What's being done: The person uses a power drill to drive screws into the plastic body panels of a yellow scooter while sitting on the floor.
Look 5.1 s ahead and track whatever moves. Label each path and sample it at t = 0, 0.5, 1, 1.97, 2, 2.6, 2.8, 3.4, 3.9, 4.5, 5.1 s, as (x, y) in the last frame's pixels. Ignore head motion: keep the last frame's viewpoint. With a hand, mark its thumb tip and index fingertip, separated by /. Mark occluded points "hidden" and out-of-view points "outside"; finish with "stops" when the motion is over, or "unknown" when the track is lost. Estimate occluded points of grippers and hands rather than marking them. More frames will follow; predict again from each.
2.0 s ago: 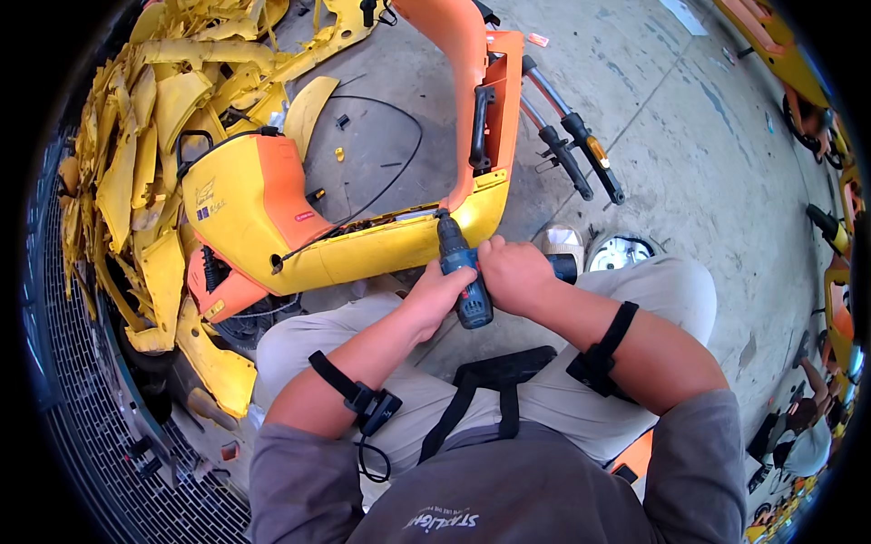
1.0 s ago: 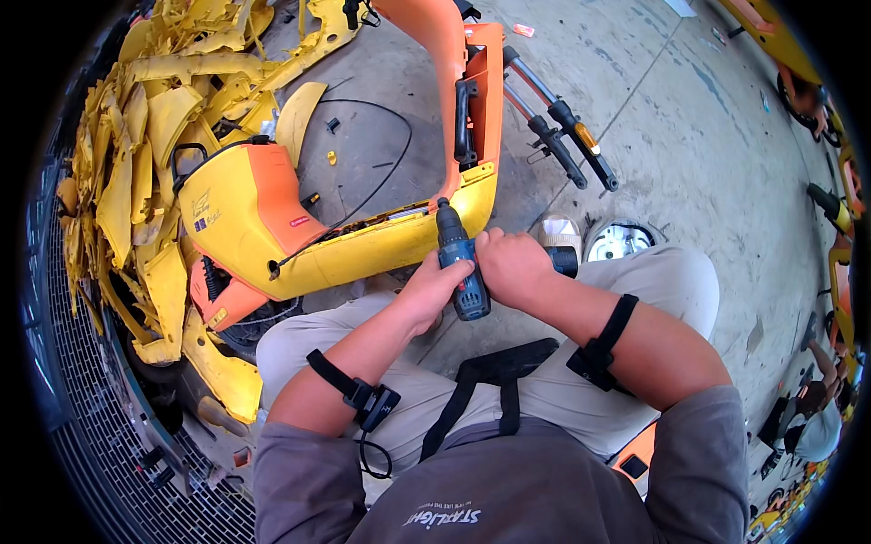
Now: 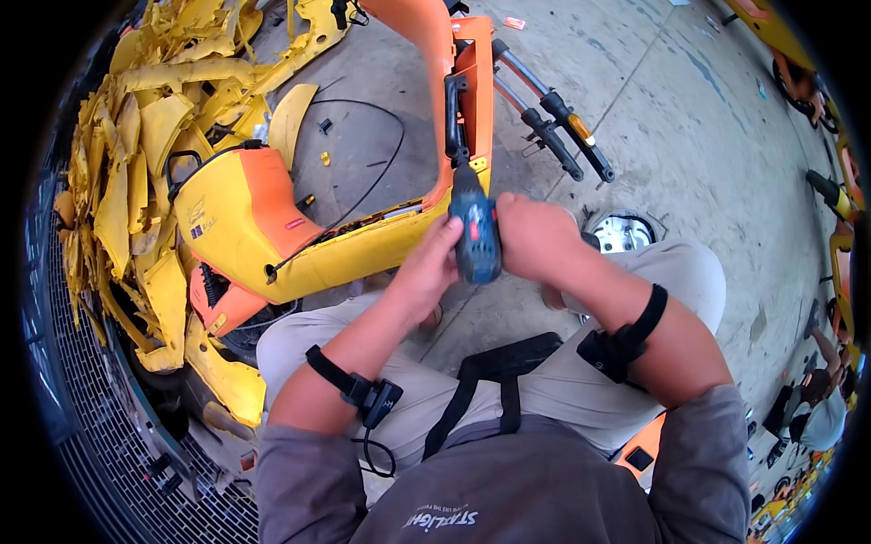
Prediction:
blue and black cordless drill: (480, 231) (529, 185) (517, 176) (502, 180) (501, 181) (513, 167) (514, 168) (510, 154) (519, 150) (509, 139) (543, 138)
left hand: (457, 218)/(474, 216) (420, 145)/(416, 136) (450, 87)/(434, 88) (458, 85)/(442, 83) (457, 85)/(441, 83) (459, 84)/(440, 80) (459, 85)/(441, 82) (459, 83)/(447, 83) (459, 85)/(446, 85) (455, 82)/(444, 82) (453, 81)/(444, 80)
right hand: (507, 239)/(512, 220) (497, 195)/(497, 196) (491, 186)/(486, 182) (479, 191)/(476, 194) (478, 193)/(476, 196) (489, 178)/(485, 181) (489, 179)/(485, 183) (481, 165)/(478, 169) (486, 162)/(485, 166) (478, 159)/(478, 162) (507, 145)/(504, 152)

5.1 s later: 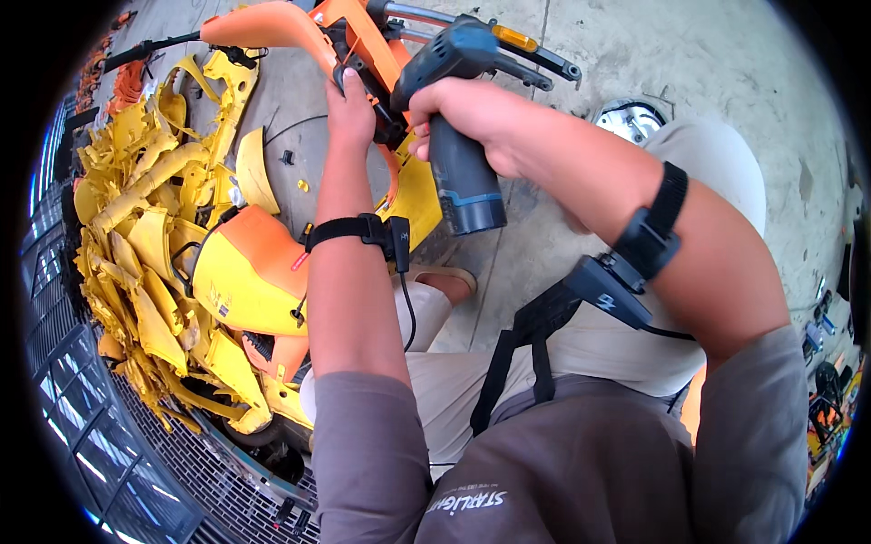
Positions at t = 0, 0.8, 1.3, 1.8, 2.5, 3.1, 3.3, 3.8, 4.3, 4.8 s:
blue and black cordless drill: (450, 82) (338, 117) (317, 188) (452, 244) (465, 235) (444, 247) (439, 252) stops
left hand: (350, 69)/(347, 69) (316, 139)/(321, 135) (259, 271)/(297, 221) (417, 219)/(433, 212) (443, 223)/(455, 215) (429, 217)/(448, 229) (426, 224)/(444, 239) stops
right hand: (413, 113)/(417, 121) (334, 146)/(364, 158) (369, 213)/(376, 171) (494, 234)/(476, 217) (498, 222)/(479, 204) (473, 239)/(458, 218) (469, 246)/(455, 222) (464, 250)/(450, 228) stops

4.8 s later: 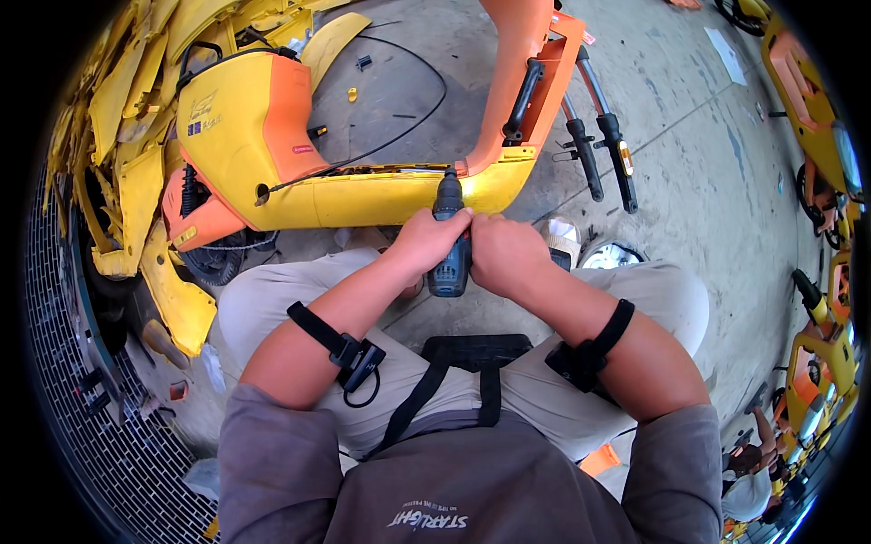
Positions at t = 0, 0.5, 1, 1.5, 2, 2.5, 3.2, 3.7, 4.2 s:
blue and black cordless drill: (453, 242) (452, 243) (447, 242) (445, 240) (434, 246) (418, 242) (403, 240) (390, 238) (397, 238)
left hand: (470, 212)/(457, 235) (470, 211)/(458, 236) (465, 210)/(455, 235) (462, 206)/(456, 229) (451, 213)/(439, 236) (430, 210)/(425, 232) (415, 206)/(417, 223) (401, 203)/(405, 222) (409, 204)/(412, 223)
right hand: (483, 254)/(485, 235) (481, 255)/(483, 236) (477, 256)/(477, 236) (476, 254)/(477, 236) (464, 254)/(464, 235) (447, 252)/(448, 232) (431, 251)/(433, 240) (427, 276)/(421, 245) (430, 266)/(428, 246)

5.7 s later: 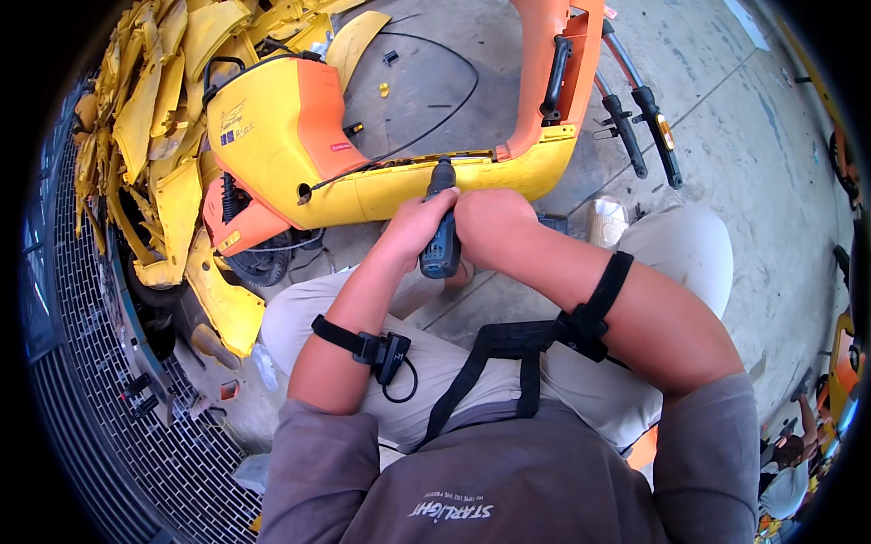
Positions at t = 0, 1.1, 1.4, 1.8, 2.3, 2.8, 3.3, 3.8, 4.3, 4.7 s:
right hand: (479, 243)/(480, 231) (472, 240)/(474, 229) (477, 261)/(468, 230) (482, 260)/(476, 233) (483, 242)/(484, 229) (473, 255)/(468, 230) (486, 242)/(486, 229) (482, 264)/(474, 234) (482, 245)/(481, 231) (477, 262)/(474, 231)

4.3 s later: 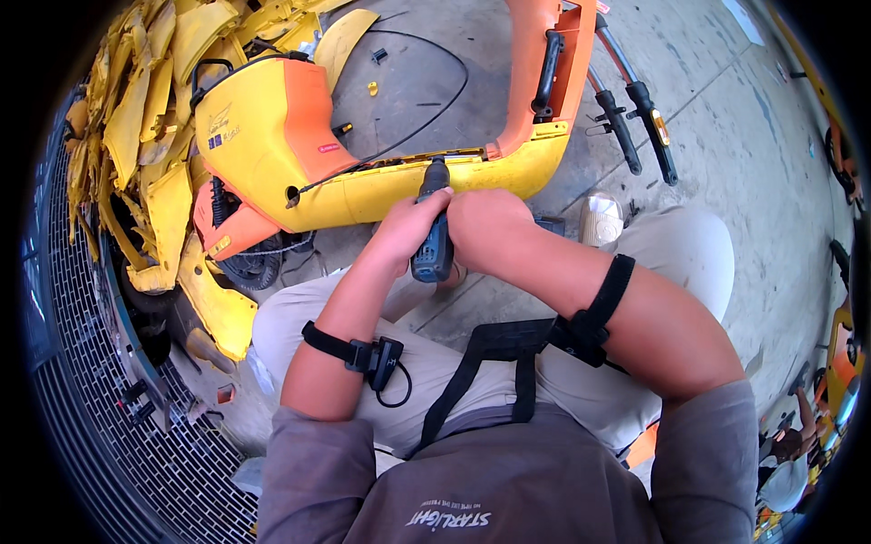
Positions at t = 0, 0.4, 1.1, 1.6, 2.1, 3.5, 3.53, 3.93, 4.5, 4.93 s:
blue and black cordless drill: (437, 228) (427, 229) (430, 228) (422, 206) (482, 200) (449, 217) (448, 221) (456, 248) (467, 282) (463, 291)
left hand: (446, 191)/(452, 209) (437, 190)/(446, 208) (439, 189)/(448, 210) (421, 176)/(419, 186) (412, 153)/(425, 131) (497, 223)/(485, 193) (493, 225)/(483, 198) (501, 261)/(493, 236) (486, 302)/(485, 283) (474, 312)/(482, 290)
right hand: (473, 247)/(472, 233) (468, 265)/(464, 233) (466, 247)/(467, 232) (462, 212)/(454, 185) (521, 186)/(503, 157) (535, 249)/(543, 188) (533, 256)/(542, 197) (537, 271)/(566, 254) (551, 301)/(564, 287) (565, 291)/(542, 275)

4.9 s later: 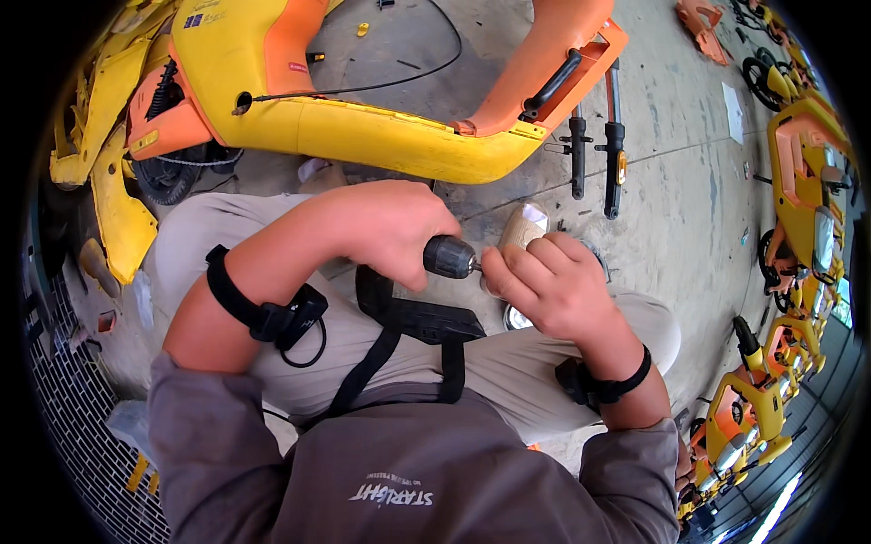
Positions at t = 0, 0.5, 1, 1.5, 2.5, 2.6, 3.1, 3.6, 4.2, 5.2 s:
blue and black cordless drill: (406, 252) (406, 229) (430, 204) (509, 173) (466, 126) (467, 126) (462, 126) (461, 124) (457, 121) (450, 118)
left hand: (410, 276)/(422, 256) (418, 251)/(422, 227) (467, 176)/(454, 173) (468, 111)/(490, 137) (495, 142)/(441, 144) (493, 142)/(438, 142) (485, 140)/(432, 141) (482, 139)/(428, 138) (479, 137)/(430, 138) (471, 132)/(422, 138)
right hand: (510, 278)/(496, 256) (470, 273)/(482, 222) (496, 243)/(500, 167) (485, 194)/(482, 126) (445, 157)/(439, 140) (445, 156)/(439, 139) (438, 153)/(434, 133) (436, 155)/(434, 114) (432, 154)/(426, 136) (424, 149)/(421, 131)

